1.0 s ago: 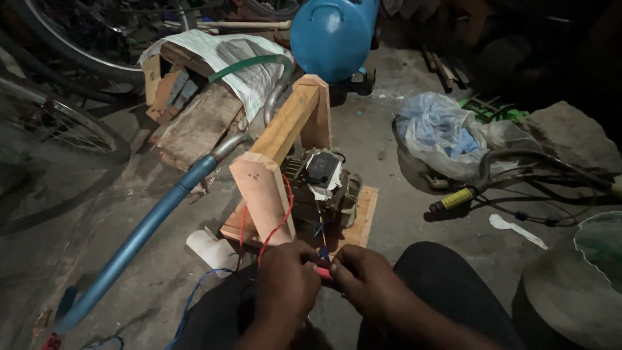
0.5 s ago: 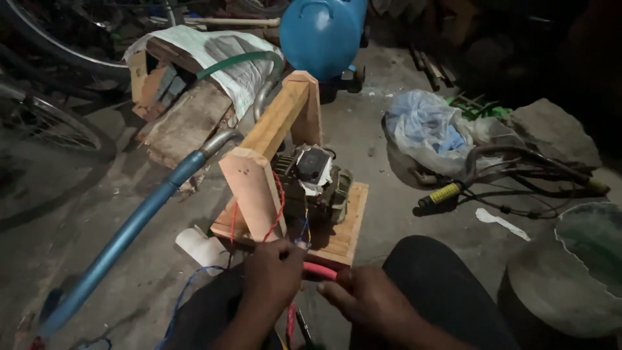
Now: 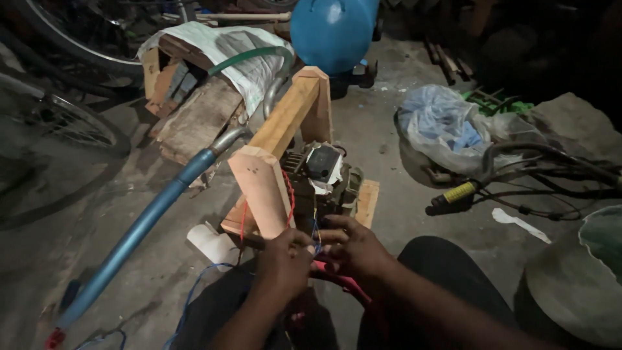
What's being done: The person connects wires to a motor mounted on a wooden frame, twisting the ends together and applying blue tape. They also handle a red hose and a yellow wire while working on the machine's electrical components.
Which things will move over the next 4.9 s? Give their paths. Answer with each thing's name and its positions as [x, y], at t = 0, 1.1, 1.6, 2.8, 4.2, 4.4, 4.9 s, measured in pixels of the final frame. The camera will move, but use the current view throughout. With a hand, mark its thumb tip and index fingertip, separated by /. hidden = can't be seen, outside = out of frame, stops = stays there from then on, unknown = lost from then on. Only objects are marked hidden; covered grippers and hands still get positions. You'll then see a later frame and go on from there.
left hand: [310, 249]/[306, 243] [310, 257]/[315, 246] [312, 254]/[311, 254] [320, 259]/[322, 252] [312, 246]/[306, 239] [312, 253]/[314, 245] [318, 262]/[323, 256]
right hand: [327, 248]/[325, 222] [322, 261]/[329, 230] [337, 243]/[339, 229] [325, 250]/[335, 229] [330, 233]/[330, 229] [333, 236]/[333, 230] [327, 253]/[334, 231]

